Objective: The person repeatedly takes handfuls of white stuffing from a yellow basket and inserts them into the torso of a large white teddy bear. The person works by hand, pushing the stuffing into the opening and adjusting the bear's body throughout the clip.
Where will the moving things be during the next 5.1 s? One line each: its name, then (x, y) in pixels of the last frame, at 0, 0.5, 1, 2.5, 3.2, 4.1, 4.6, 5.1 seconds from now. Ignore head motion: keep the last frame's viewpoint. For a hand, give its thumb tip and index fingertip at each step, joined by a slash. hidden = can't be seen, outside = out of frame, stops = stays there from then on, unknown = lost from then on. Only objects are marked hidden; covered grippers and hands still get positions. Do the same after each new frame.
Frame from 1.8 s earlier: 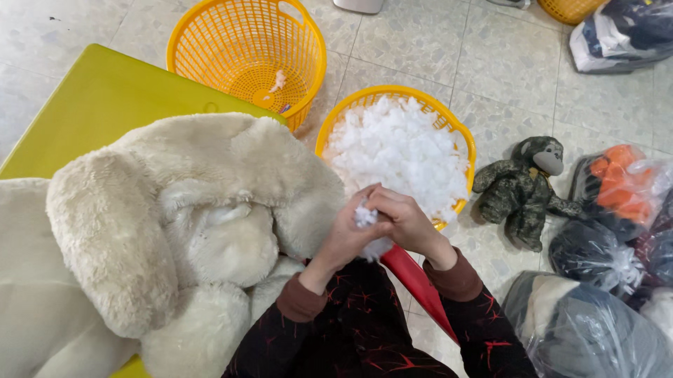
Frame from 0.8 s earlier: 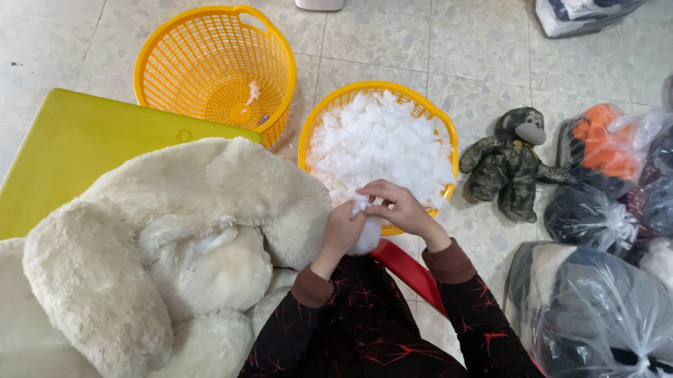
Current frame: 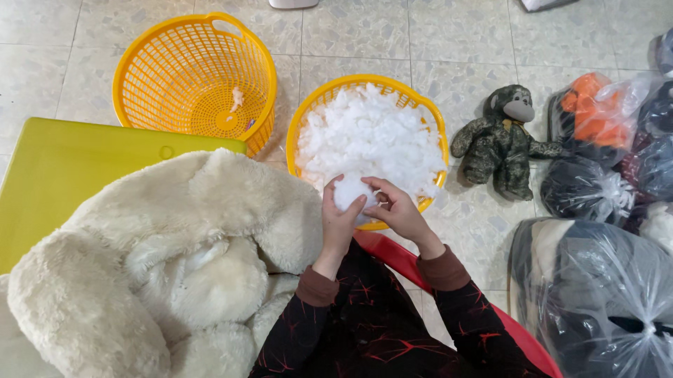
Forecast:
handful of white stuffing: (354, 195) (363, 223) (350, 201) (387, 210) (416, 178) (421, 192) (409, 191) (405, 191)
left hand: (361, 199)/(344, 178) (362, 211)/(365, 205) (347, 202)/(331, 190) (377, 207)/(377, 202) (404, 164)/(402, 152) (417, 174)/(419, 171) (380, 136)/(373, 118) (391, 151)/(392, 150)
right hand: (370, 213)/(365, 186) (404, 170)/(403, 173) (366, 210)/(366, 191) (389, 214)/(391, 194) (422, 192)/(428, 173) (421, 198)/(426, 172) (417, 201)/(419, 180) (411, 202)/(413, 183)

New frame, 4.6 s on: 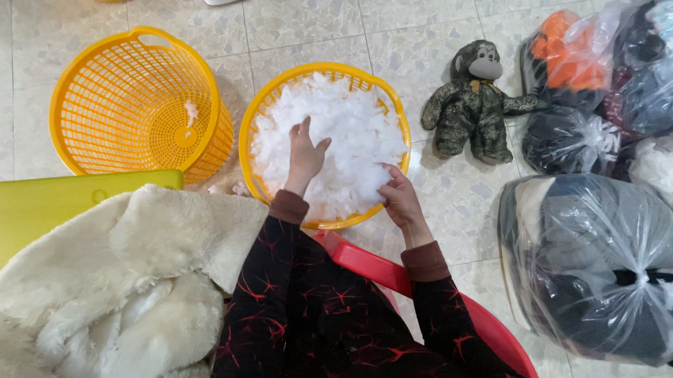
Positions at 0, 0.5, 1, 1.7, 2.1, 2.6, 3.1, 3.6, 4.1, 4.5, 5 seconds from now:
large white teddy bear: (116, 294) (116, 294) (116, 294) (116, 294) (116, 294) (116, 294) (116, 294) (116, 294) (116, 294) outside (112, 365)
handful of white stuffing: (370, 181) (364, 182) (367, 185) (374, 183) (369, 173) (385, 170) (392, 169) hidden hidden hidden hidden
left hand: (326, 132)/(313, 115) (340, 145)/(340, 144) (345, 148)/(347, 145) (336, 129)/(329, 113) (371, 180)/(360, 162) (321, 147)/(302, 128) (339, 166)/(340, 159) (332, 169)/(311, 135) (226, 274)/(185, 247) (153, 351)/(132, 325) (155, 344)/(130, 320)
right hand: (380, 189)/(379, 166) (374, 192)/(372, 172) (377, 198)/(377, 158) (372, 188)/(371, 177) (379, 181)/(380, 167) (382, 177)/(387, 160) (387, 169)/(393, 160) (344, 154)/(349, 121) (274, 200)/(257, 170) (170, 292)/(145, 285) (157, 306)/(161, 297)

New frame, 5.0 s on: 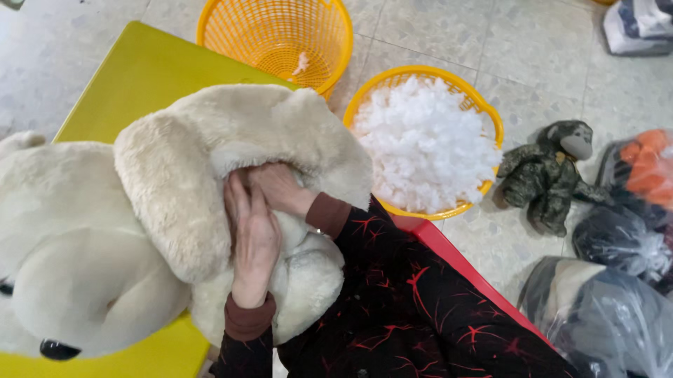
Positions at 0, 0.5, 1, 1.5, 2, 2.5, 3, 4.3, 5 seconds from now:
large white teddy bear: (189, 220) (205, 201) (202, 200) (234, 151) stops
handful of white stuffing: hidden hidden (261, 167) (372, 135) (432, 154) (441, 158) (459, 160) (467, 156) (462, 151)
left hand: (262, 208)/(254, 179) (262, 211)/(241, 177) (267, 212)/(219, 171) (370, 146)/(356, 115) (421, 136)/(420, 136) (403, 124)/(396, 104) (390, 139)/(387, 135) (410, 149)/(412, 130) (428, 131)/(426, 128)
right hand: (249, 189)/(254, 184) (240, 189)/(241, 184) (275, 146)/(270, 146) (389, 117)/(385, 111) (435, 147)/(438, 136) (453, 146)/(453, 140) (476, 148)/(480, 142) (464, 149)/(472, 145) (452, 149)/(459, 145)

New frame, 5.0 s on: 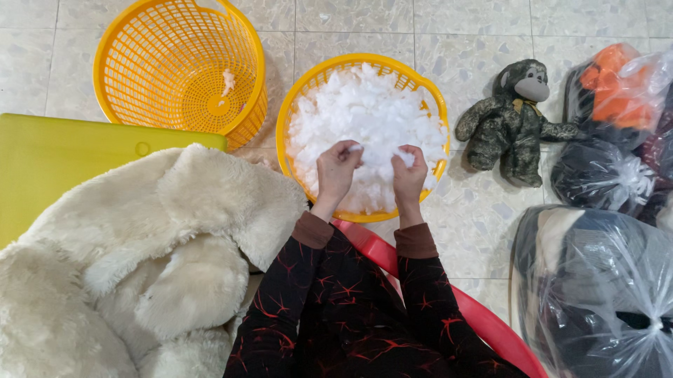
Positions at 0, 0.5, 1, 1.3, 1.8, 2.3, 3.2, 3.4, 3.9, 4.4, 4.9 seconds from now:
handful of white stuffing: (403, 159) (418, 155) (390, 155) (425, 156) (392, 165) (412, 158) (345, 161) (345, 167) (368, 159) (343, 168) hidden
left hand: (360, 149)/(359, 146) (360, 124)/(371, 113) (369, 142)/(371, 139) (341, 108)/(342, 103) (396, 157)/(393, 144) (370, 140)/(358, 104) (349, 167)/(342, 158) (352, 168)/(347, 160) (362, 163)/(359, 156) (347, 163)/(343, 156) (355, 93)/(348, 67)
right hand: (395, 156)/(401, 150) (407, 150)/(415, 145) (394, 150)/(397, 145) (416, 145)/(417, 145) (400, 149)/(398, 148) (418, 144)/(414, 139) (442, 89)/(454, 75) (407, 88)/(416, 68) (376, 164)/(372, 148) (467, 90)/(470, 76) (424, 147)/(442, 112)

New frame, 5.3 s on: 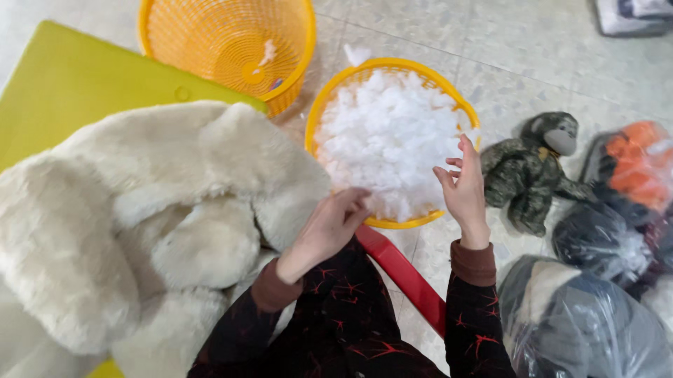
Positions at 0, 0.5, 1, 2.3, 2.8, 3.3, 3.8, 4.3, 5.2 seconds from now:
large white teddy bear: (131, 242) (84, 299) (105, 282) (99, 276) (114, 269) (108, 268) (104, 273) (105, 282) (123, 253)
left hand: (364, 214)/(364, 196) (193, 243)/(197, 239) (236, 187)/(233, 177) (222, 192)/(207, 170) (230, 200)/(224, 188) (229, 219)/(232, 213) (217, 231)/(218, 209) (209, 256)/(211, 239) (286, 245)/(287, 227)
right hand: (435, 171)/(462, 138) (238, 208)/(235, 198) (256, 210)/(242, 195) (250, 210)/(237, 195) (255, 213)/(238, 202) (255, 207)/(243, 198) (246, 214)/(246, 204) (234, 241)/(211, 223) (317, 248)/(306, 195)

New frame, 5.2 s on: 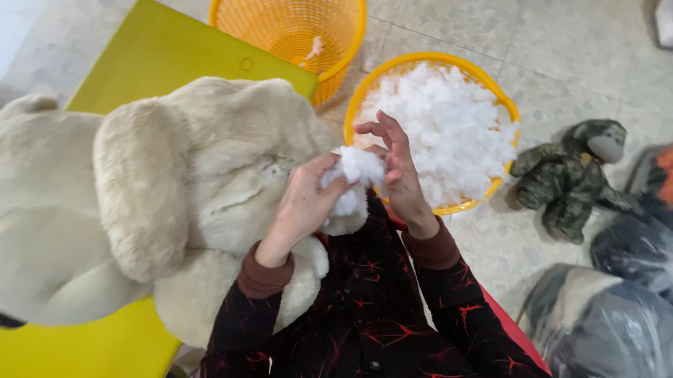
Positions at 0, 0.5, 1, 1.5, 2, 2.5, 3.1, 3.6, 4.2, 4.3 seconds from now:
handful of white stuffing: (354, 176) (420, 175) (360, 170) (390, 159) (449, 162) (483, 165) (491, 167) (485, 163) hidden hidden
left hand: (347, 180)/(348, 167) (412, 162)/(409, 158) (361, 155)/(366, 149) (398, 141)/(398, 132) (443, 154)/(448, 146) (443, 91)/(443, 67) (476, 89)/(477, 83) (482, 161)/(480, 158) (415, 162)/(410, 126) (376, 183)/(373, 151)
right hand: (384, 173)/(375, 127) (474, 140)/(468, 142) (496, 85)/(496, 84) (432, 134)/(436, 118) (446, 154)/(448, 139) (482, 160)/(484, 149) (484, 161)/(496, 150) (498, 162)/(504, 159) (458, 113)/(494, 83) (445, 113)/(471, 85)

